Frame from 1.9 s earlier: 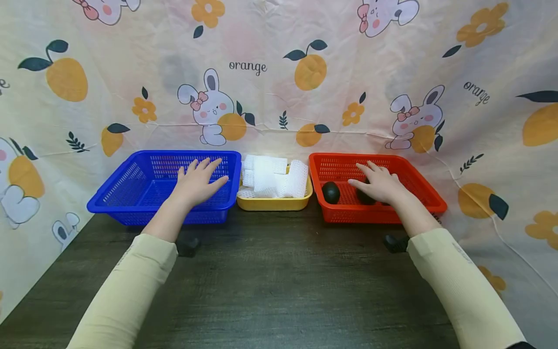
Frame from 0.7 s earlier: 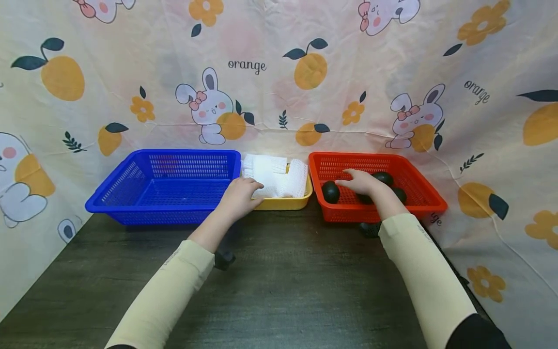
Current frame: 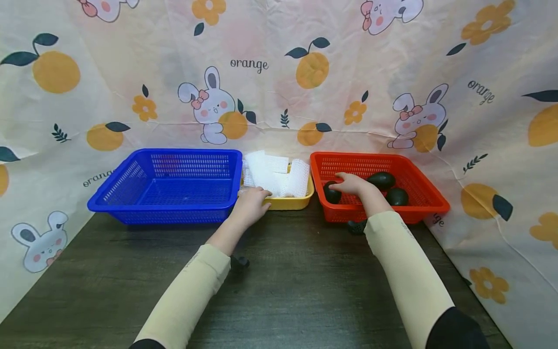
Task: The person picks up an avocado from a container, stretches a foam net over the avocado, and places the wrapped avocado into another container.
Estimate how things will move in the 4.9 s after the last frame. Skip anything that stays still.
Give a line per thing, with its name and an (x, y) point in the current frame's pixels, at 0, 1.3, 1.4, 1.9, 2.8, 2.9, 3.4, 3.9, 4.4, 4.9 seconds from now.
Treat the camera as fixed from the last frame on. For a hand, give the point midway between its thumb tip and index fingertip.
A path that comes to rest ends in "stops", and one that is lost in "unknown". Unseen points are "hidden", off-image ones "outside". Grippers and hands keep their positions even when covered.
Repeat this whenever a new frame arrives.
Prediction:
dark green avocado: (332, 192) (332, 193) (332, 193) (331, 193) (331, 191) (332, 190) (333, 184) (332, 180) (331, 179) (324, 186)
right hand: (333, 181) (329, 191) (329, 192) (328, 191) (328, 189) (328, 187) (330, 181) (331, 175) (328, 177) (321, 186)

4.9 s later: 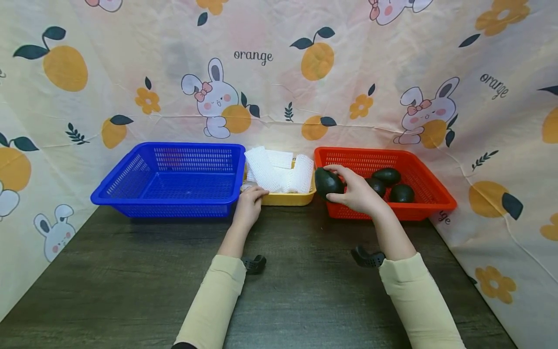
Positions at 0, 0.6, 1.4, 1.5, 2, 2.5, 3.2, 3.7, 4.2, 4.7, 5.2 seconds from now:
dark green avocado: (329, 183) (321, 201) (312, 222) (311, 225) (308, 233) (306, 236) (306, 236) (306, 237) (306, 242) stops
right hand: (325, 183) (316, 201) (308, 220) (307, 223) (304, 231) (302, 235) (304, 234) (304, 233) (305, 224) (303, 203) (294, 179)

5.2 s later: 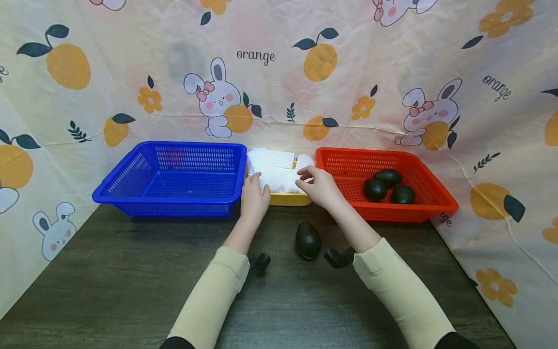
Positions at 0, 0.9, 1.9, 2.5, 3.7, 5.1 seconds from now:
white foam net sleeve: (268, 173) (268, 173) (269, 168) (272, 167) (271, 178) (272, 193)
left hand: (262, 179) (259, 176) (264, 178) (266, 176) (266, 188) (264, 198)
right hand: (296, 179) (281, 176) (279, 178) (284, 176) (285, 186) (284, 197)

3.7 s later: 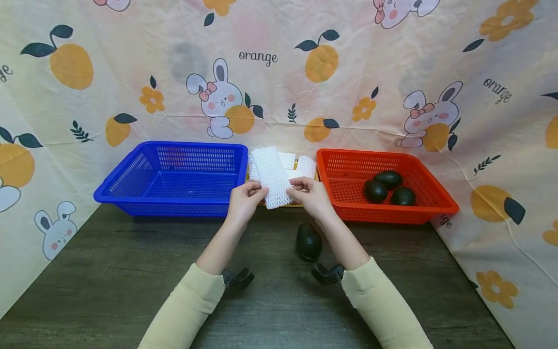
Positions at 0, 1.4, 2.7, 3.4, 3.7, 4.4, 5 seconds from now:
white foam net sleeve: (273, 178) (274, 193) (278, 205) (277, 210) (277, 209) (284, 207) (274, 215)
left hand: (268, 189) (265, 198) (274, 205) (258, 205) (252, 203) (275, 209) (269, 209)
right hand: (286, 187) (286, 197) (285, 205) (295, 206) (298, 205) (296, 207) (289, 196)

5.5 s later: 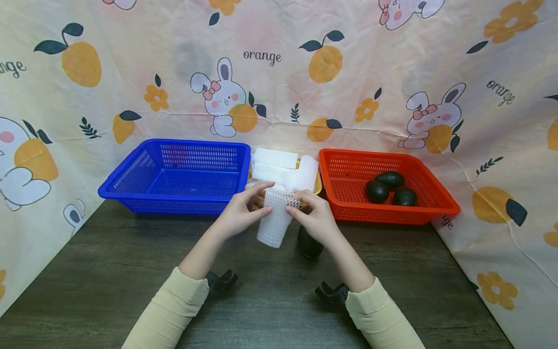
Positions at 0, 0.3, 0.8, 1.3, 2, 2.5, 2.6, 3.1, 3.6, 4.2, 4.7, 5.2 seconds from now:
white foam net sleeve: (277, 217) (280, 227) (282, 240) (276, 228) (273, 231) (269, 217) (271, 215) (274, 214) (275, 211) (272, 209) stops
left hand: (273, 199) (274, 209) (263, 213) (257, 203) (263, 200) (270, 202) (271, 206) (275, 214) (273, 214) (270, 213) stops
right hand: (286, 206) (284, 211) (291, 214) (292, 208) (288, 208) (287, 206) (286, 206) (285, 210) (301, 207) (309, 217) (309, 229) (307, 238)

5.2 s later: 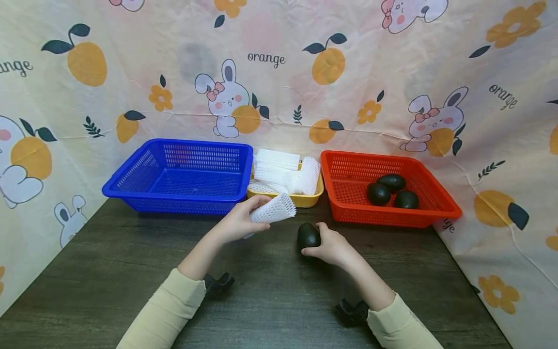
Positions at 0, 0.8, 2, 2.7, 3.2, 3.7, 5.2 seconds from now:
dark green avocado: (309, 238) (310, 227) (316, 214) (303, 223) (296, 223) (290, 220) (284, 221)
white foam net sleeve: (273, 210) (272, 210) (275, 215) (278, 222) (277, 222) (275, 218) (282, 219)
left hand: (270, 215) (270, 215) (272, 218) (279, 223) (281, 221) (280, 219) (287, 220)
right hand: (309, 239) (313, 228) (321, 211) (310, 219) (302, 220) stops

